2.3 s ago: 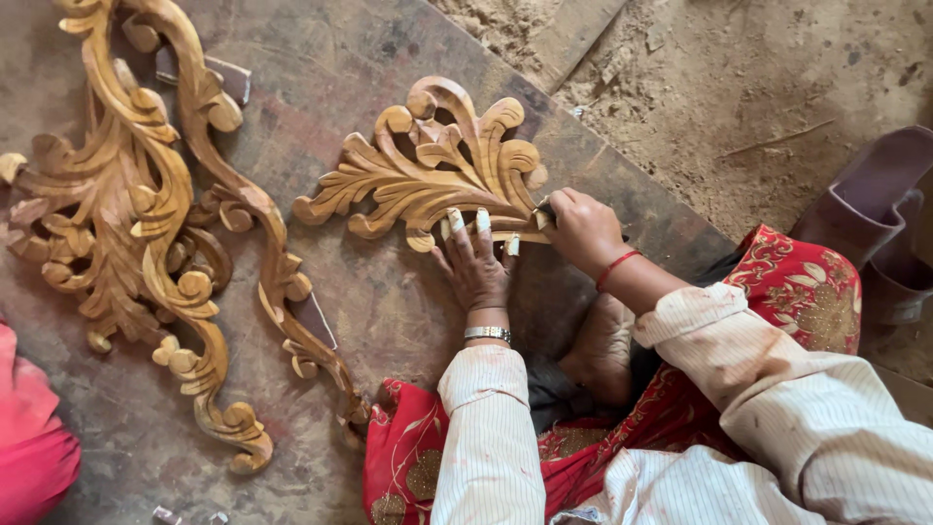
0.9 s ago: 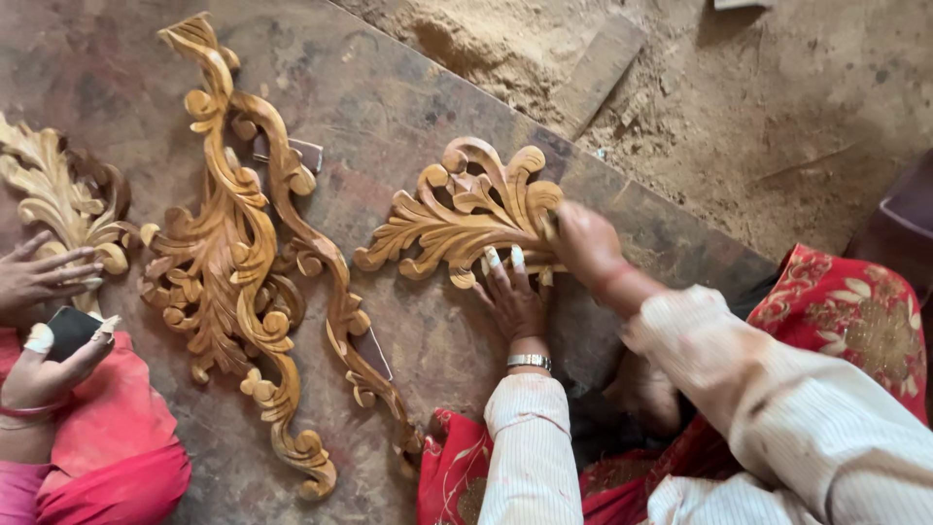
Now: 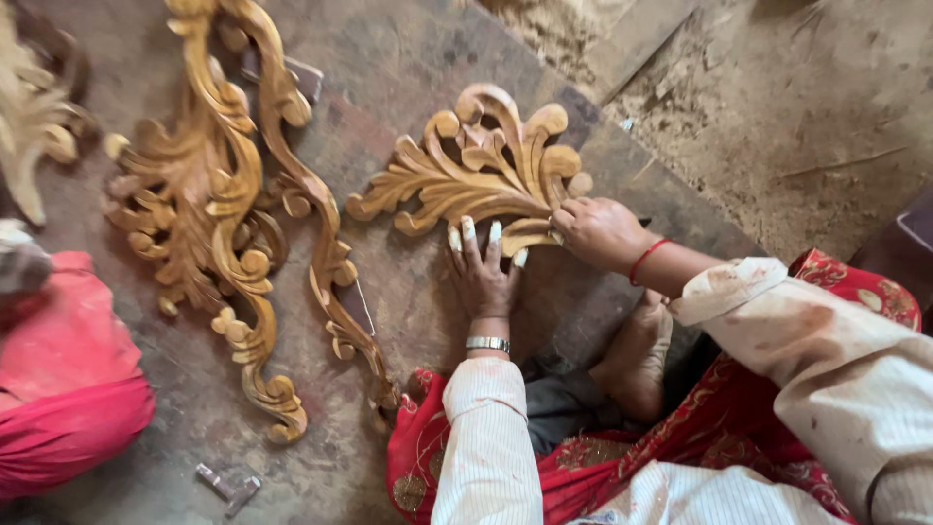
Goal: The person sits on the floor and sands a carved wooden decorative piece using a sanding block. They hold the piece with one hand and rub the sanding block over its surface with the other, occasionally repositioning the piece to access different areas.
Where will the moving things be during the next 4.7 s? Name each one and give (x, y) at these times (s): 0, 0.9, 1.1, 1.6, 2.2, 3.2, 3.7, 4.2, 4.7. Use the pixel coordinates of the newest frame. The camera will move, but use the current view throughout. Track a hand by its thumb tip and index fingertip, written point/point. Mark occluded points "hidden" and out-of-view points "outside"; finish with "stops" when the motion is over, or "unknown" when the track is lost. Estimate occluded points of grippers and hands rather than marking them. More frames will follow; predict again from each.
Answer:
dark folded sandpaper: (557, 230) (574, 209) (527, 205) (591, 219) (565, 204) (567, 187) (591, 202) (572, 183) (556, 171)
left hand: (525, 247)/(494, 220) (516, 245)/(493, 219) (517, 246)/(494, 219) (515, 252)/(494, 229) (545, 222)/(509, 199) stops
right hand: (561, 231)/(561, 220) (568, 210)/(584, 199) (534, 207)/(540, 197) (588, 221)/(590, 215) (562, 205)/(572, 193) (573, 195)/(579, 183) (589, 197)/(597, 185) (579, 183)/(579, 171) (571, 183)/(568, 170)

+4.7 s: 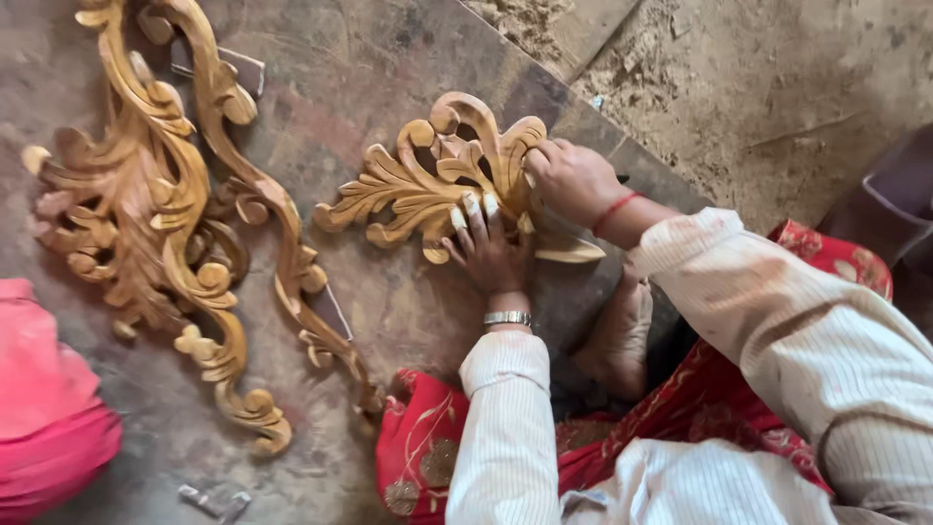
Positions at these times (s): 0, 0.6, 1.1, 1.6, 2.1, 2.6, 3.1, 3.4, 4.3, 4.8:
carved wooden leaf ornament: (452, 190) (478, 211) (463, 193) (466, 188) (468, 208) (470, 205) (472, 203) (474, 201) (471, 199) (472, 193)
dark folded sandpaper: (531, 178) (506, 260) (508, 217) (505, 178) (510, 198) (509, 169) (511, 266) (542, 235) (558, 161) (604, 146)
left hand: (529, 226)/(490, 204) (520, 268)/(516, 253) (516, 197)/(505, 206) (518, 180)/(498, 184) (523, 176)/(508, 186) (524, 170)/(503, 176) (521, 237)/(508, 234) (533, 237)/(516, 230) (534, 215)/(495, 189) (533, 214)/(496, 188)
right hand: (547, 189)/(543, 176) (551, 297)/(533, 259) (539, 225)/(552, 188) (545, 222)/(560, 184) (544, 220)/(559, 184) unknown

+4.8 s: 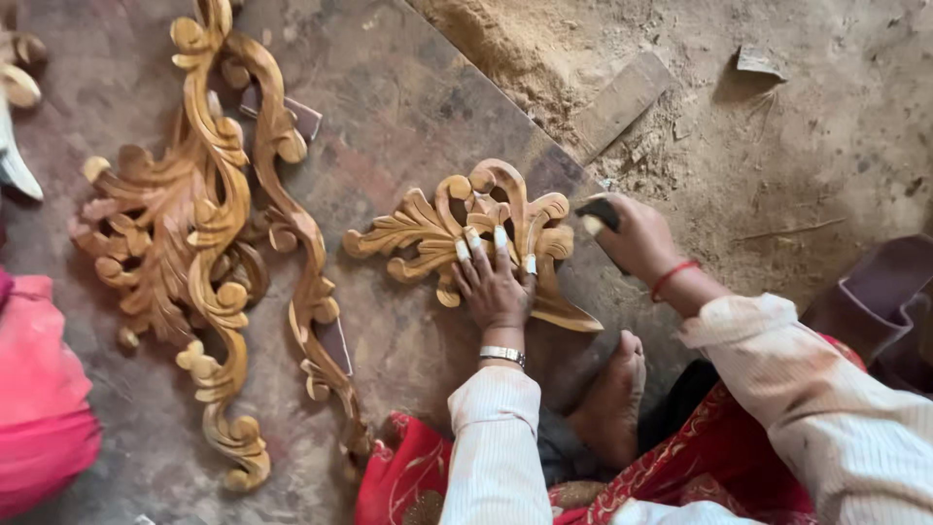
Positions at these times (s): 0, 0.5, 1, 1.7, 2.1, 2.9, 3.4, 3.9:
dark folded sandpaper: (599, 214) (569, 229) (556, 217) (574, 215) (550, 208) (578, 215) (567, 217) (568, 302)
left hand: (529, 267)/(497, 239) (533, 267)/(500, 239) (533, 271)/(501, 240) (533, 269)/(500, 239) (533, 272)/(499, 243) (534, 268)/(500, 242) (532, 267)/(498, 241) (480, 310)/(447, 286)
right hand: (587, 237)/(589, 222) (560, 228)/(565, 215) (569, 226)/(572, 215) (574, 222)/(581, 212) (560, 220)/(568, 213) (575, 224)/(588, 215) (572, 224)/(581, 216) (545, 288)/(554, 277)

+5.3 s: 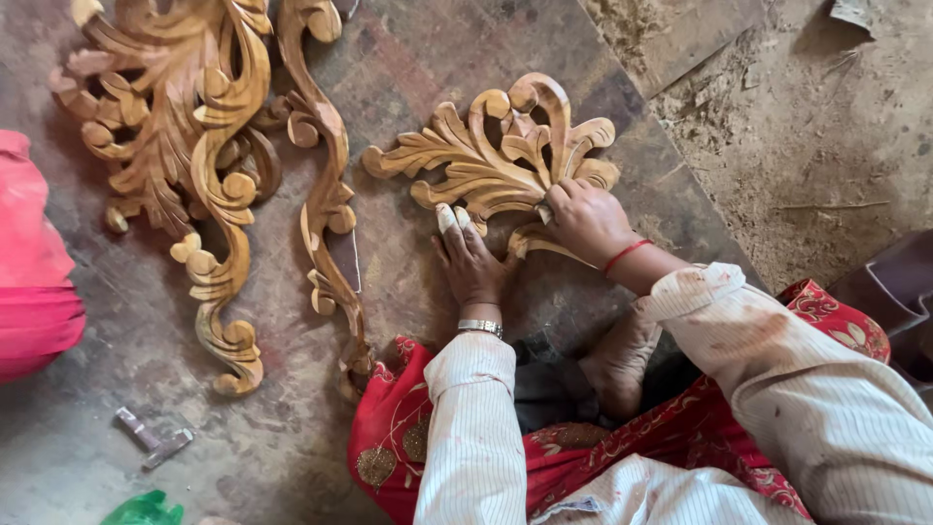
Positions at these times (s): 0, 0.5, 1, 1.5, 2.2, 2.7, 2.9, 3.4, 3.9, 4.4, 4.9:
dark folded sandpaper: (547, 211) (521, 205) (497, 215) (585, 245) (533, 241) (541, 178) (496, 172) (470, 180) (503, 144) (458, 162) (458, 175)
left hand: (522, 237)/(458, 206) (527, 244)/(471, 213) (524, 234)/(473, 215) (508, 231)/(463, 207) (506, 226)/(459, 205) (508, 231)/(461, 207) (506, 228)/(460, 206) (495, 224)/(464, 203) stops
right hand: (551, 213)/(559, 200) (515, 205)/(516, 191) (516, 212)/(508, 200) (586, 252)/(590, 236) (545, 247)/(537, 234) (531, 194)/(540, 185) (506, 173)/(509, 165) (478, 192)/(476, 181) (510, 157)/(512, 149) (468, 168)/(468, 148) (475, 180)/(475, 159)

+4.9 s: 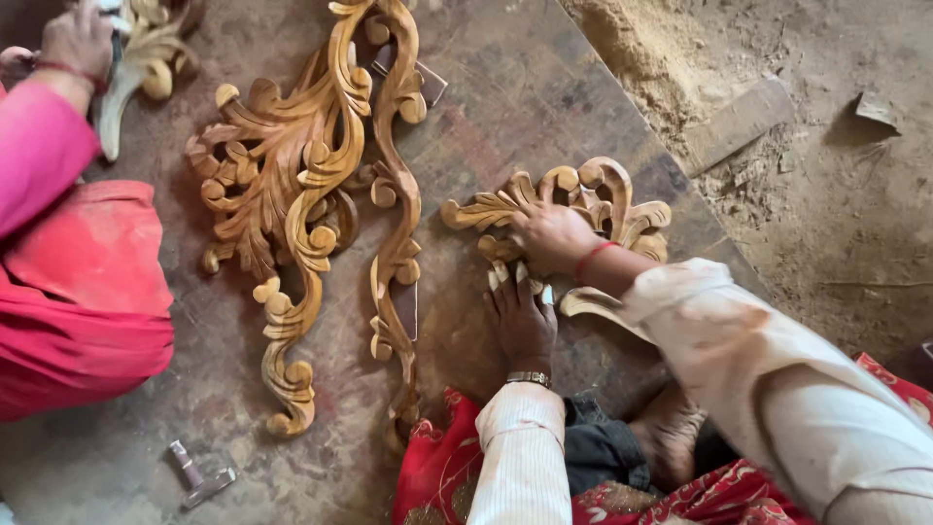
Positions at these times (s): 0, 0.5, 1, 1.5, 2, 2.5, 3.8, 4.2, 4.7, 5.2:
carved wooden leaf ornament: (566, 226) (565, 218) (565, 229) (572, 216) (574, 224) (572, 219) (581, 279) (585, 285) (583, 289) (596, 301)
dark folded sandpaper: (518, 236) (565, 253) (522, 243) (516, 236) (579, 237) (550, 233) (665, 347) (637, 273) (692, 318) (791, 447)
left hand: (548, 286)/(520, 263) (547, 285)/(520, 263) (545, 283)/(518, 267) (549, 280)/(523, 262) (549, 279)/(523, 257) (551, 281)/(523, 260) (573, 340)/(548, 327) (574, 310)/(544, 287) (571, 314)/(544, 289) (693, 420)/(690, 401)
right hand: (534, 242)/(535, 224) (571, 260)/(569, 250) (534, 260)/(526, 252) (536, 252)/(532, 239) (588, 243)/(585, 235) (559, 261)/(545, 248) (665, 318)/(657, 302) (626, 274)/(640, 267) (679, 290)/(685, 281) (771, 390)/(761, 389)

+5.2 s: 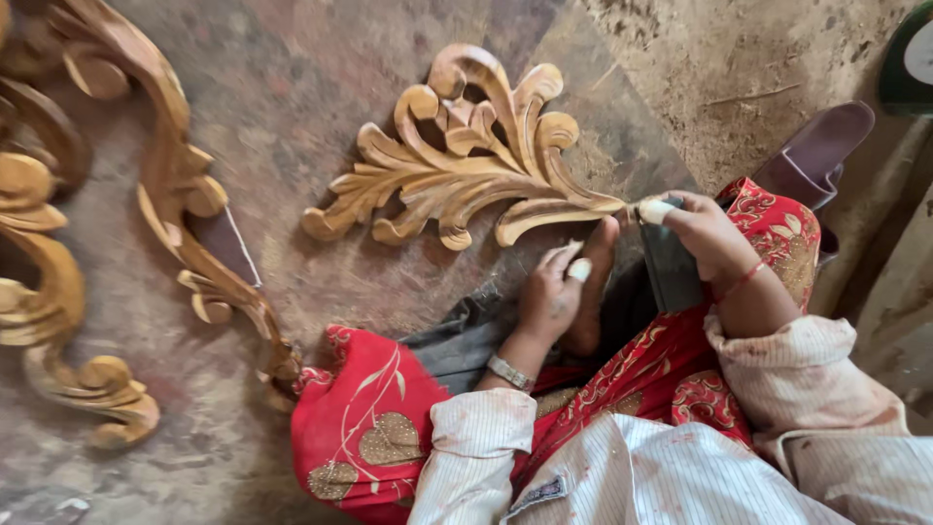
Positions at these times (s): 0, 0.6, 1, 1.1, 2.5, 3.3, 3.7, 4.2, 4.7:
carved wooden leaf ornament: (464, 168) (464, 168) (464, 168) (464, 168) (464, 168) (460, 151) (475, 154) (469, 176) (479, 110)
dark folded sandpaper: (669, 260) (662, 231) (665, 237) (662, 238) (605, 220) (501, 122) (561, 118) (604, 202) (687, 150)
left hand: (581, 262)/(575, 242) (602, 264)/(599, 219) (604, 258)/(596, 214) (603, 259)/(597, 212) (513, 253)/(500, 215) (442, 191)/(408, 158) (444, 195)/(407, 163) (424, 207)/(382, 176) (443, 270)/(416, 242)
right hand: (650, 208)/(641, 209) (644, 176)/(610, 200) (646, 181)/(615, 200) (646, 184)/(616, 200) (599, 172)/(590, 161) (498, 132)/(500, 109) (570, 139)/(571, 133) (590, 183)/(593, 171) (728, 115)/(720, 112)

